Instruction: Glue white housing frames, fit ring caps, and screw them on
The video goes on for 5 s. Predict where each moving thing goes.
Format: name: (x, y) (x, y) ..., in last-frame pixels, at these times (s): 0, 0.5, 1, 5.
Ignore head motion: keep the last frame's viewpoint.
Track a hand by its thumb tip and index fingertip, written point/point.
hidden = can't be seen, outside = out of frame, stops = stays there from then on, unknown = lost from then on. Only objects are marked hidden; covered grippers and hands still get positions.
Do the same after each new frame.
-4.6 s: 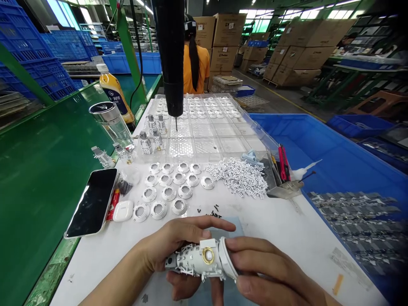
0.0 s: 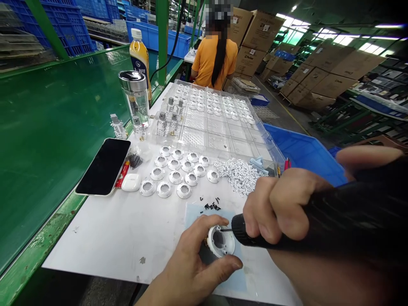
white tower-shaped housing: (210, 244) (209, 243) (208, 243) (185, 242)
white ring cap: (221, 241) (221, 241) (221, 242) (181, 226)
black electric screwdriver: hidden (319, 219) hidden (293, 152)
left hand: (240, 266)/(229, 226) (239, 266)/(231, 225) (238, 265)/(225, 222) (208, 232)/(194, 213)

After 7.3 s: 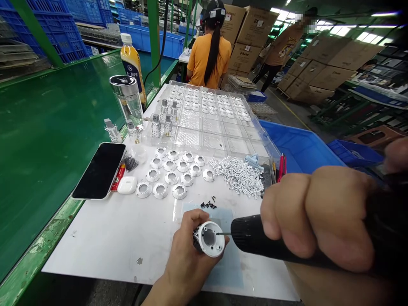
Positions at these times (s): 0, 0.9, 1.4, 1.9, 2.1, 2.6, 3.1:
white tower-shaped housing: (200, 240) (202, 244) (200, 243) (187, 236) (186, 236) (194, 233) (193, 235)
white ring cap: (211, 239) (212, 241) (211, 240) (190, 224) (182, 220) (198, 220) (203, 231)
black electric screwdriver: (325, 234) (290, 232) hidden (245, 158) (243, 148) (314, 153) (358, 140)
left hand: (221, 238)/(209, 219) (221, 239)/(221, 236) (220, 238)/(218, 239) (208, 225)/(200, 212) (204, 224)/(191, 207) (214, 221)/(207, 212) (213, 227)/(211, 222)

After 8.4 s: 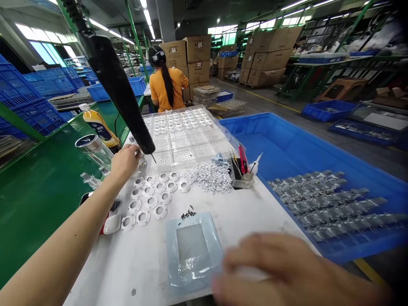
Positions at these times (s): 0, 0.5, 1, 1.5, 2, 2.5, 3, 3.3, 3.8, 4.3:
white tower-shaped housing: (136, 156) (119, 197) (144, 210) (142, 212) (159, 237) (173, 244) (174, 242) (167, 239) (180, 233) (177, 237)
small white plastic part: hidden hidden hidden (203, 185) (222, 219) (220, 223) (214, 224) (218, 226) (199, 245) (184, 256)
left hand: (143, 154)/(141, 150) (104, 212)/(108, 205) (139, 233)/(134, 231) (155, 215)/(137, 191) (134, 220)/(168, 218) (159, 221)/(181, 226) (174, 236)/(178, 228) (168, 228)/(178, 235) (178, 232)/(185, 226) (169, 228)/(182, 238)

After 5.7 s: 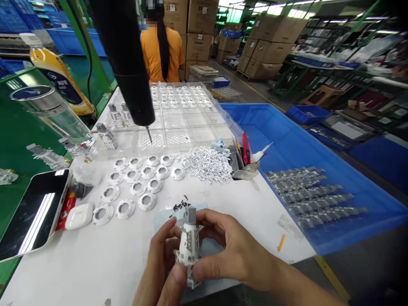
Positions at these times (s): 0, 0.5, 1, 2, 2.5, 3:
white tower-shaped housing: (189, 243) (208, 262) (177, 252) (184, 248) stops
white glue squeeze bottle: (257, 156) (257, 156) (257, 156) (244, 192) (225, 248) (225, 245)
right hand: (191, 280)/(182, 225) (213, 251)/(193, 245) (258, 162)/(265, 151) unknown

